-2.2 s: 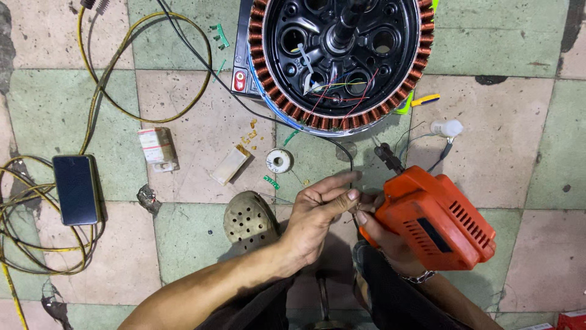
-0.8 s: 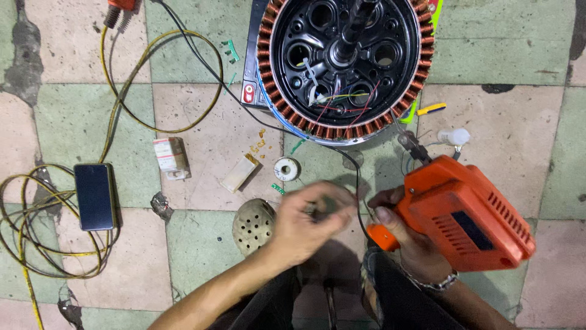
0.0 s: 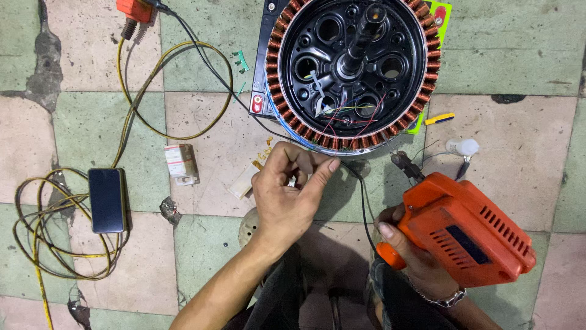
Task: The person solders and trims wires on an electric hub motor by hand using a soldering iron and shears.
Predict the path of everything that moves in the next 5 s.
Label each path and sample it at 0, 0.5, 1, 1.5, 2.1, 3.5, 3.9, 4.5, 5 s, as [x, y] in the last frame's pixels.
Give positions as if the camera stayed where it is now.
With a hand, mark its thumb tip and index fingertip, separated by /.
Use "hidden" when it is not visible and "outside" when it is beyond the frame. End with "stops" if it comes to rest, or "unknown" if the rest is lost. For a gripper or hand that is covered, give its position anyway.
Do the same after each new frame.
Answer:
orange soldering gun: [462, 229] [457, 228] [457, 229] [461, 246] [452, 259] [441, 245] [440, 243] stops
left hand: [331, 163]/[308, 171] [325, 155]/[302, 165] [324, 149]/[302, 156] [334, 139]/[307, 152] [319, 203]/[318, 194] [312, 164]/[310, 153] [315, 165]/[313, 156] stops
right hand: [384, 228]/[396, 215] [382, 232]/[391, 219] [383, 233]/[391, 219] [403, 230]/[411, 220] [405, 237]/[415, 227] [400, 228]/[409, 216] stops

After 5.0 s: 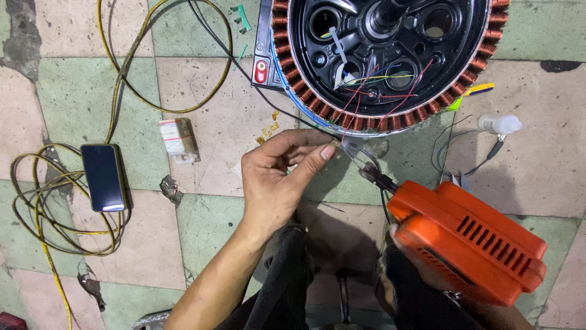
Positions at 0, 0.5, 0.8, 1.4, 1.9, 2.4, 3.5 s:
orange soldering gun: [462, 240] [459, 238] [457, 237] [481, 259] [487, 247] [479, 245] [506, 246]
white spool of solder wire: [299, 157] [299, 157] [299, 157] [299, 157] [299, 157] [296, 148] [313, 230]
left hand: [327, 154]/[326, 141] [324, 151]/[326, 142] [323, 151]/[325, 141] [289, 145]/[288, 134] [260, 114]/[258, 107] [312, 177]/[325, 160] [355, 228]/[345, 214]
right hand: [417, 220]/[429, 205] [413, 220]/[425, 204] [409, 221]/[419, 203] [429, 236]/[444, 218] [434, 222]/[450, 205] [398, 226]/[408, 208] [397, 242]/[414, 205]

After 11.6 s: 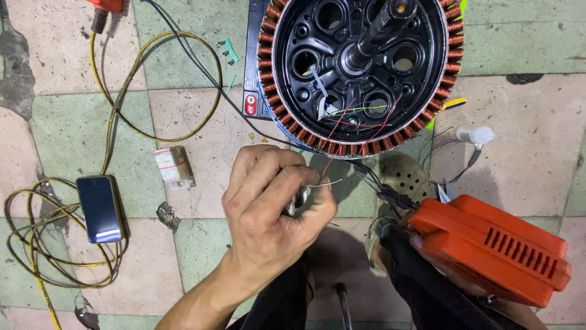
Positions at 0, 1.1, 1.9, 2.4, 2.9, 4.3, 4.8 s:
white spool of solder wire: [296, 199] [297, 195] [287, 189] hidden hidden [282, 216] [283, 216]
left hand: [319, 184]/[312, 177] [316, 186]/[308, 180] [326, 180]/[322, 156] [337, 160]/[332, 149] [337, 178]/[319, 151] [317, 198]/[309, 185] [318, 197]/[310, 185]
right hand: [414, 252]/[424, 226] [416, 252]/[424, 226] [415, 246]/[424, 221] [419, 246]/[425, 220] [437, 254]/[432, 224] [464, 233]/[438, 223] [448, 221]/[422, 210]

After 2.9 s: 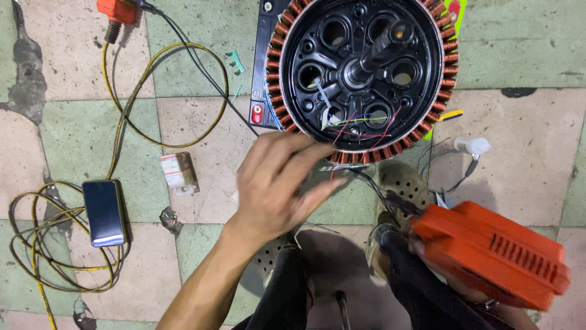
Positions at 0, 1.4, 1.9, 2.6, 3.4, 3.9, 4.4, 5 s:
left hand: [340, 176]/[324, 150] [322, 195]/[314, 183] [323, 195]/[315, 183] [325, 194]/[317, 182] [325, 196]/[319, 184] [324, 195]/[318, 184] [324, 195]/[318, 184] [320, 195]/[313, 183]
right hand: [438, 255]/[433, 225] [464, 235]/[439, 225] [448, 221]/[423, 211] [447, 221]/[425, 210] [446, 222]/[426, 209] [453, 228]/[434, 215] [460, 236]/[443, 223] [461, 238]/[445, 224]

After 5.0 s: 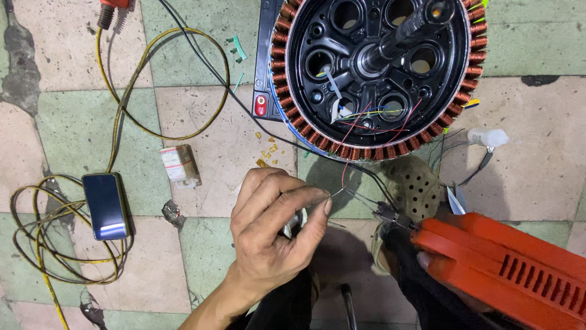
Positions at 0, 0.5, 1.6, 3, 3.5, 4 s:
orange soldering gun: [504, 268] [500, 266] [498, 266] [503, 268] [502, 266] [494, 261]
right hand: [471, 242]/[454, 225] [469, 243]/[454, 227] [465, 244]/[453, 227] [460, 246]/[452, 228] [457, 248]/[451, 229] [455, 248]/[450, 230]

